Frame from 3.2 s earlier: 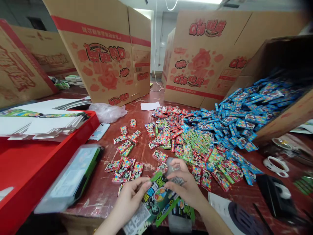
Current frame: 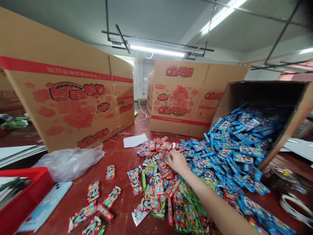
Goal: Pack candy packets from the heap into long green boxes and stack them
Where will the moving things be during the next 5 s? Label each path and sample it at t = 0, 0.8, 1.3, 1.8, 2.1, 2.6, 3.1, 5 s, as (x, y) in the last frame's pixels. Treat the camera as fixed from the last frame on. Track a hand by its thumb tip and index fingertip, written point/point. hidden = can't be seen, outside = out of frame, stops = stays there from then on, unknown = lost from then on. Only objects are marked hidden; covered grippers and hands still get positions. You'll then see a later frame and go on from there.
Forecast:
purple candy packets: (134, 175) (130, 201) outside hidden hidden hidden hidden hidden
right hand: (169, 157)/(167, 157) (133, 204)/(134, 191) outside outside outside unknown

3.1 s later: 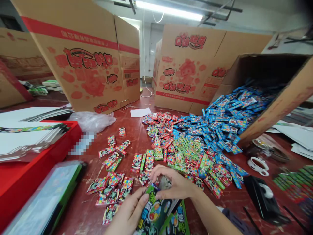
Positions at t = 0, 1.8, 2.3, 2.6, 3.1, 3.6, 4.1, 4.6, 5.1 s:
long green candy box: (153, 212) hidden hidden hidden (143, 226) outside outside outside outside
blue candy packets: hidden (173, 128) (178, 137) (183, 138) (167, 173) (157, 189) (150, 191) (138, 213) hidden
right hand: (156, 201)/(151, 184) (171, 129)/(174, 127) (183, 141)/(179, 134) (185, 142)/(186, 140) (171, 166)/(162, 164) (158, 187)/(154, 178) (153, 196)/(153, 189) (142, 216)/(142, 211) (136, 223)/(136, 215)

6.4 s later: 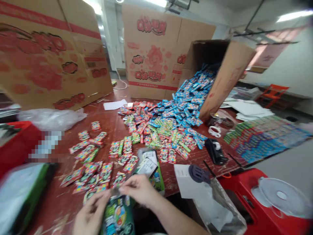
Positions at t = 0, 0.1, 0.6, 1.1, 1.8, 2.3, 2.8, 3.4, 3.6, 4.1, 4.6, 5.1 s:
long green candy box: (118, 217) (124, 226) (120, 228) (111, 180) (116, 172) stops
white sticker sheet: (192, 183) (192, 183) (192, 183) (192, 183) (190, 180) (191, 188) (180, 178) (184, 186) (184, 189) (191, 193) (187, 188) (189, 189)
dark purple plastic stand: (199, 174) (199, 174) (199, 174) (199, 174) (204, 159) (209, 160) stops
right hand: (120, 192)/(121, 189) (123, 191)/(125, 191) (125, 192)/(127, 194) (169, 170)/(167, 162) (203, 161)/(203, 155) (198, 164)/(196, 161) (193, 164)/(192, 165) (192, 163)/(192, 167) (194, 161)/(195, 169) (198, 164)/(200, 173) stops

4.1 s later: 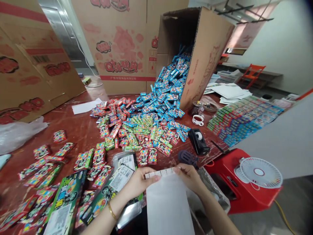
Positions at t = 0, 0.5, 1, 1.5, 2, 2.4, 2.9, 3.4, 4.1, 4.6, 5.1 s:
long green candy box: (65, 206) (65, 206) (65, 206) (65, 206) (65, 206) (65, 206) (65, 206) (65, 206) (65, 206) (54, 216) outside
white sticker sheet: (168, 202) (164, 197) (167, 197) (171, 189) stops
dark purple plastic stand: (187, 159) (187, 159) (187, 159) (185, 157) (181, 173) (171, 175) (174, 177) (175, 176) (174, 181) (161, 187) (161, 187)
left hand: (159, 176)/(157, 179) (162, 169)/(160, 170) (158, 169)/(155, 173) (157, 167)/(157, 169) (156, 166)/(156, 168) (156, 166)/(156, 167) (158, 173)/(161, 164) (172, 187)/(172, 172) (177, 195)/(172, 175) (67, 215)/(40, 209) outside/(54, 214)
right hand: (174, 168)/(178, 176) (173, 167)/(175, 173) (175, 166)/(177, 173) (183, 160)/(186, 150) (178, 172)/(183, 160) (170, 170)/(173, 165) (177, 160)/(174, 160) (176, 161)/(174, 156) (182, 163)/(187, 157) (109, 195)/(118, 180) (59, 218)/(91, 170)

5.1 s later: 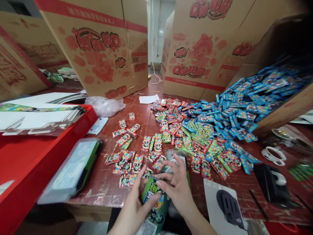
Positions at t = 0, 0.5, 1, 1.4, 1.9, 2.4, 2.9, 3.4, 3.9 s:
long green candy box: (154, 208) (148, 221) (149, 219) (142, 176) (174, 208) (163, 216) (162, 222) (160, 222) (163, 221)
left hand: (156, 199)/(146, 171) (154, 184)/(157, 190) (161, 189)/(157, 180) (132, 160)/(115, 144) (168, 188)/(165, 183) (153, 199)/(148, 183) (155, 194)/(156, 194) (159, 193)/(158, 189) (159, 184)/(164, 190)
right hand: (160, 179)/(174, 155) (160, 182)/(165, 165) (159, 182)/(160, 170) (163, 196)/(167, 171) (179, 166)/(185, 143) (176, 191)/(186, 179) (171, 195)/(175, 183) (167, 191)/(172, 175) (172, 184)/(173, 173)

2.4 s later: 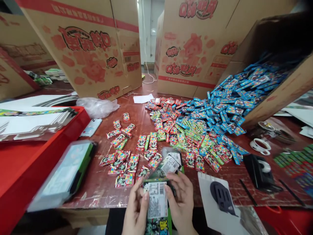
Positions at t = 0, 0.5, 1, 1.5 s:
left hand: (148, 195)/(143, 179) (150, 189)/(151, 189) (154, 187)/(153, 185) (153, 179)/(158, 185)
right hand: (170, 185)/(179, 173) (166, 189)/(169, 177) (161, 186)/(167, 170) (166, 179)/(167, 168)

